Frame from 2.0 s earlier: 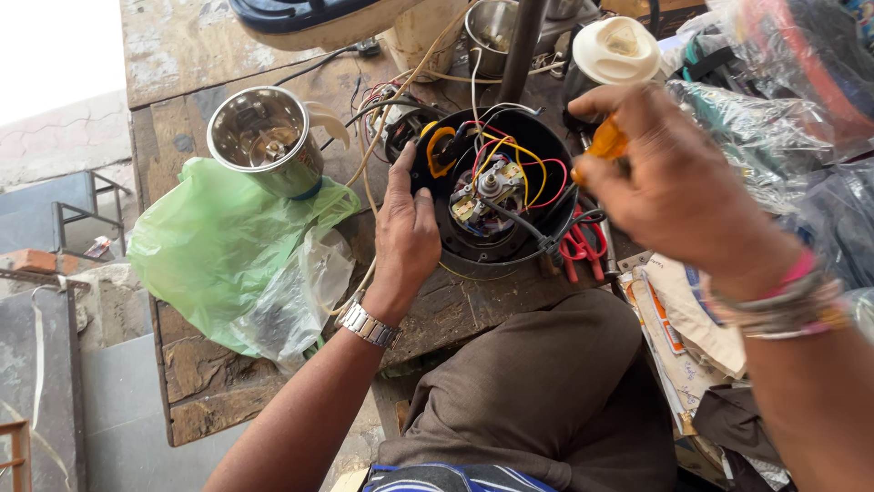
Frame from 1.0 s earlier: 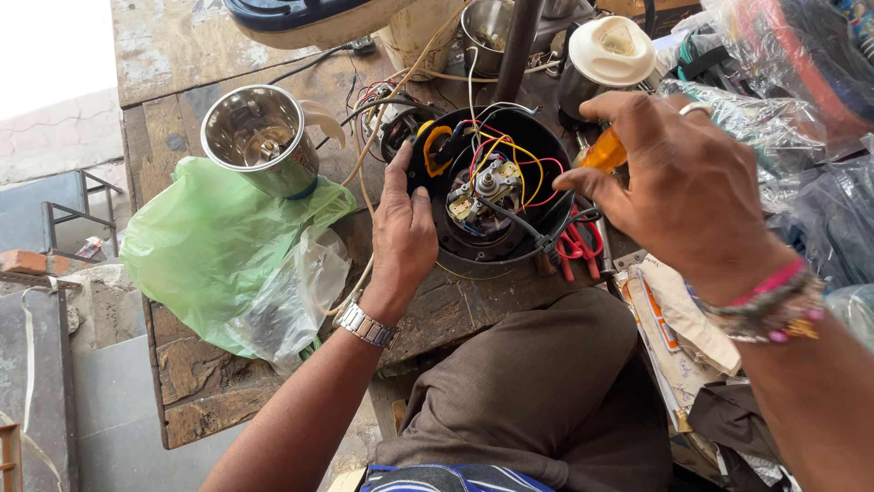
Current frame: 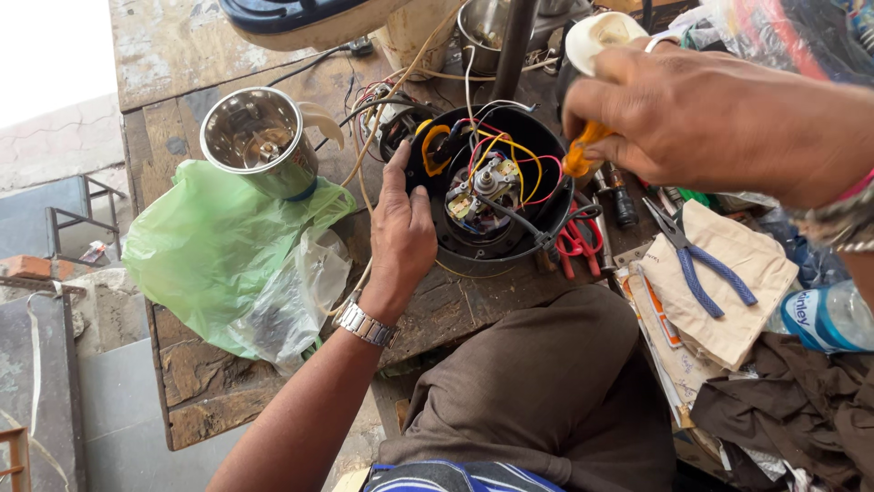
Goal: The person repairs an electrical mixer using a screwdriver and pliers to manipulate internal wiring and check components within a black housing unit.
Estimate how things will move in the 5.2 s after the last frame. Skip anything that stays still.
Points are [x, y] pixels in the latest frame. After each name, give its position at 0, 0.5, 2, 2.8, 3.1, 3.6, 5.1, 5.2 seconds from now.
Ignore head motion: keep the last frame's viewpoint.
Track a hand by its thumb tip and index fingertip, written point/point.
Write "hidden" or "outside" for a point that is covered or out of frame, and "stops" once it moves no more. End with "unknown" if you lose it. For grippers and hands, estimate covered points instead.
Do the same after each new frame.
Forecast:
orange-handled screwdriver: [580, 160] [584, 164] [588, 174] [583, 162] [597, 166] [590, 170] [591, 181] [583, 176]
right hand: [573, 161]/[577, 124] [591, 155]/[618, 131] [602, 163]/[642, 135] [595, 165]/[582, 131] [606, 158]/[624, 124] [594, 165]/[615, 140] [596, 165]/[622, 144] [588, 166]/[617, 146]

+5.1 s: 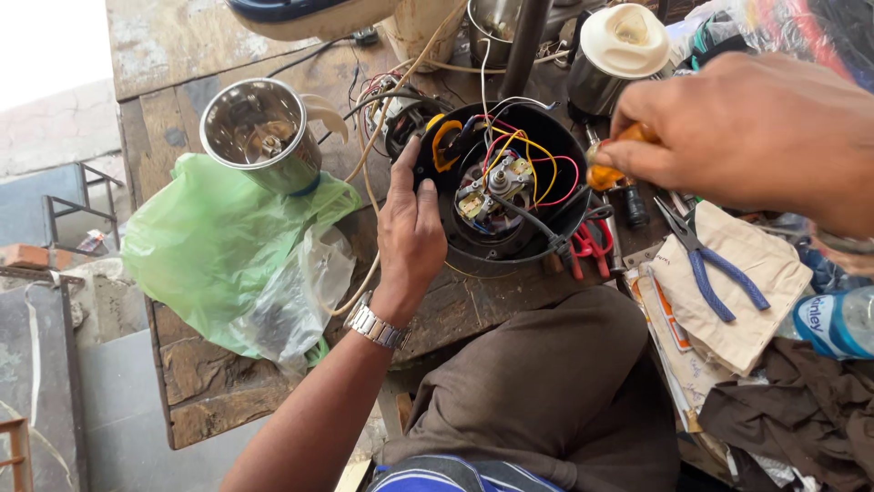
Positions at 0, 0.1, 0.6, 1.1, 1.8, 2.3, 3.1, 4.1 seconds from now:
black mixer housing with motor and wires: [503, 187] [504, 180] [505, 178] [486, 181] [447, 196] [364, 179] [390, 178] [415, 198]
orange-handled screwdriver: [604, 174] [596, 169] [595, 163] [725, 121] [785, 177] [618, 226] [637, 269] [637, 269]
left hand: [426, 178]/[410, 130] [426, 176]/[411, 129] [432, 168]/[415, 123] [404, 170]/[405, 142] [403, 133]/[416, 130] [289, 151]/[298, 141] [321, 137]/[330, 127] [351, 148]/[360, 139]
right hand: [610, 157]/[637, 136] [601, 158]/[631, 137] [595, 153]/[621, 115] [742, 117]/[753, 91] [823, 143]/[814, 126] [604, 246]/[613, 202] [523, 249]/[512, 232] [511, 265]/[504, 267]

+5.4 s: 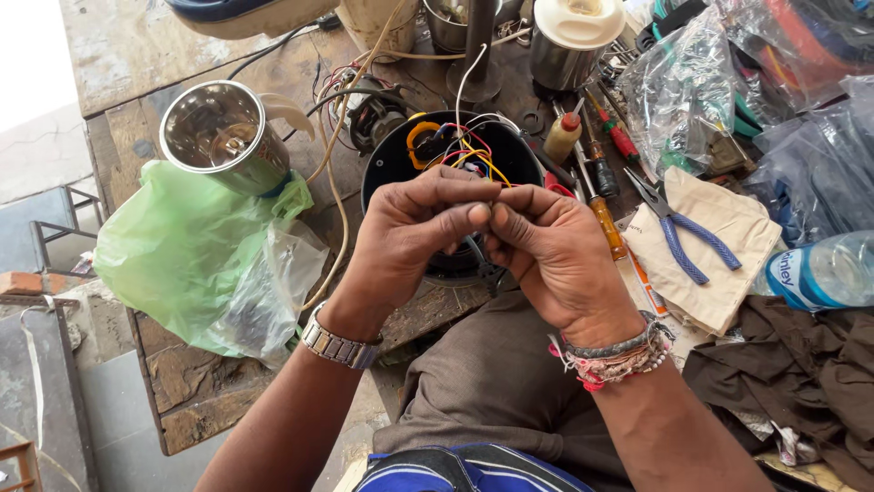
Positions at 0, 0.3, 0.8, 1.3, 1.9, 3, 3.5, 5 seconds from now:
black mixer housing with motor and wires: [451, 153] [451, 153] [451, 153] [451, 153] [451, 153] [451, 153] [426, 204] [429, 195]
blue-handled needle-nose pliers: [675, 223] [675, 223] [673, 221] [765, 186] [625, 168] [613, 137] [770, 106] [783, 142]
small metal nut: hidden hidden hidden hidden hidden [470, 197] [586, 152] [603, 186]
left hand: [478, 213]/[490, 192] [456, 212]/[454, 201] [372, 169]/[370, 162] [407, 186]/[407, 163] [427, 199]/[443, 180] [460, 191]/[477, 167] [468, 167]/[476, 138] [421, 159]/[419, 130]
right hand: [505, 205]/[493, 196] [589, 202]/[594, 199] [680, 266]/[696, 245] [789, 181]/[791, 182] [806, 16]/[739, 40] [838, 23]/[794, 24] outside outside

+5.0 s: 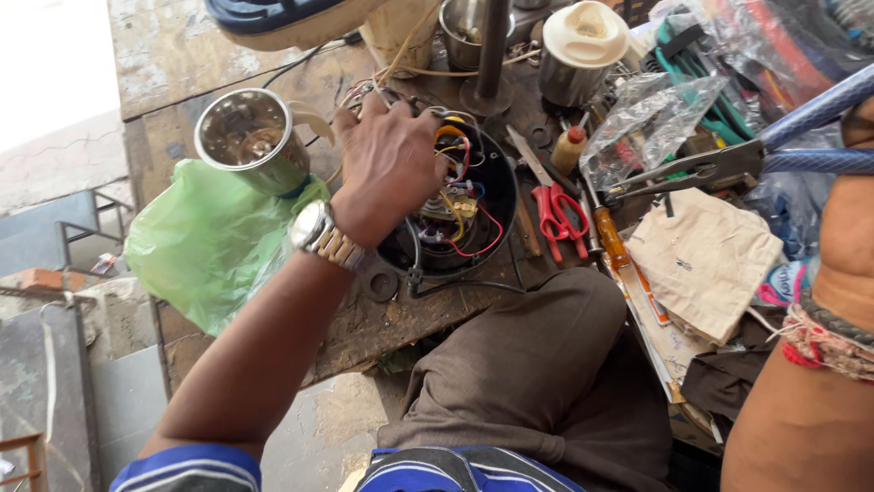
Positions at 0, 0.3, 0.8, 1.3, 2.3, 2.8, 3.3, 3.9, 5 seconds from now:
blue-handled needle-nose pliers: [772, 150] [739, 146] [669, 136] [546, 129] [480, 126] [484, 131] [481, 138] [497, 166] [497, 157]
small metal nut: [609, 194] [588, 191] [543, 185] [486, 180] hidden hidden hidden hidden hidden
left hand: [438, 166]/[438, 139] [466, 172]/[457, 136] [474, 191]/[478, 188] [392, 134]/[382, 130] stops
right hand: outside/[859, 57] [852, 47]/[833, 39] [809, 50]/[797, 36] [611, 48]/[607, 29] [471, 96]/[463, 63] [474, 110]/[465, 81] [470, 123]/[463, 91] [491, 156]/[493, 133] [493, 158]/[493, 117]

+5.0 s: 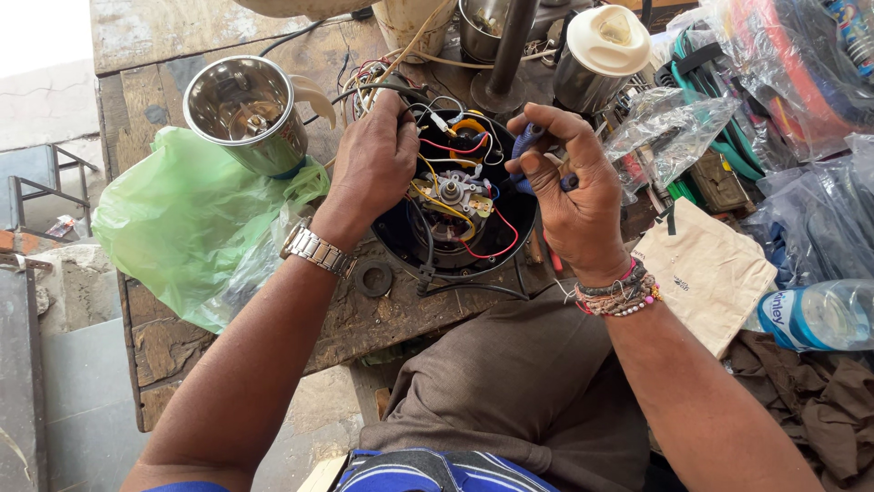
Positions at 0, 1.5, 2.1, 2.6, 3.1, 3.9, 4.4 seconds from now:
blue-handled needle-nose pliers: [526, 156] [526, 166] [630, 162] [660, 169] [676, 162] [547, 133] [507, 136]
left hand: [412, 121]/[402, 119] [413, 123]/[401, 122] [483, 192]/[475, 163] [497, 185]/[521, 177] [491, 183]/[523, 181] [454, 208]/[450, 172] [453, 203]/[448, 167]
right hand: [521, 156]/[527, 113] [527, 152]/[531, 130] [715, 125]/[740, 108] [794, 129]/[814, 105] [821, 112]/[831, 90] [562, 76]/[561, 56] [504, 106]/[494, 81]

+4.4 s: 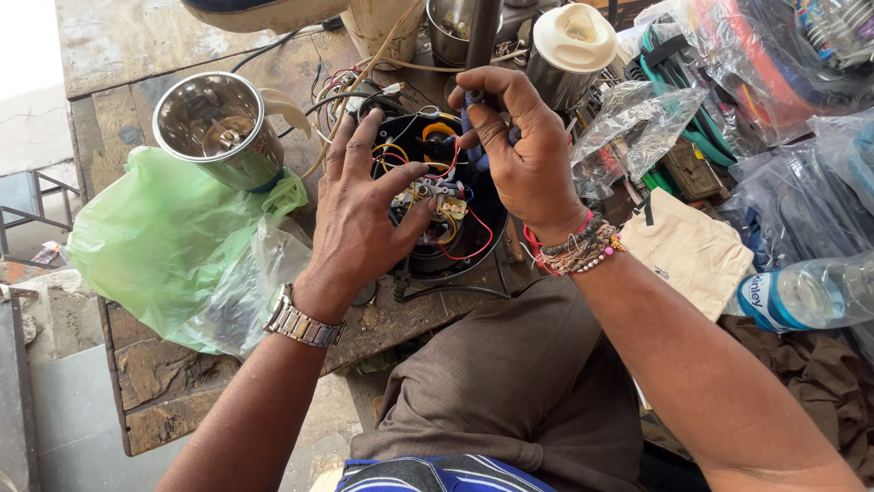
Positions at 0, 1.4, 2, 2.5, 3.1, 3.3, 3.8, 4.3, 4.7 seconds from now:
blue-handled needle-nose pliers: [478, 137] [475, 160] [474, 159] [474, 173] [470, 163] [474, 161] [475, 160] [475, 166] [481, 156]
right hand: [473, 108]/[461, 83] [470, 148]/[463, 130] [473, 150]/[465, 131] [466, 165]/[457, 149] [472, 152]/[463, 136] [474, 149]/[466, 132] [475, 150]/[467, 132] [471, 156]/[464, 139] [479, 151]/[473, 110]

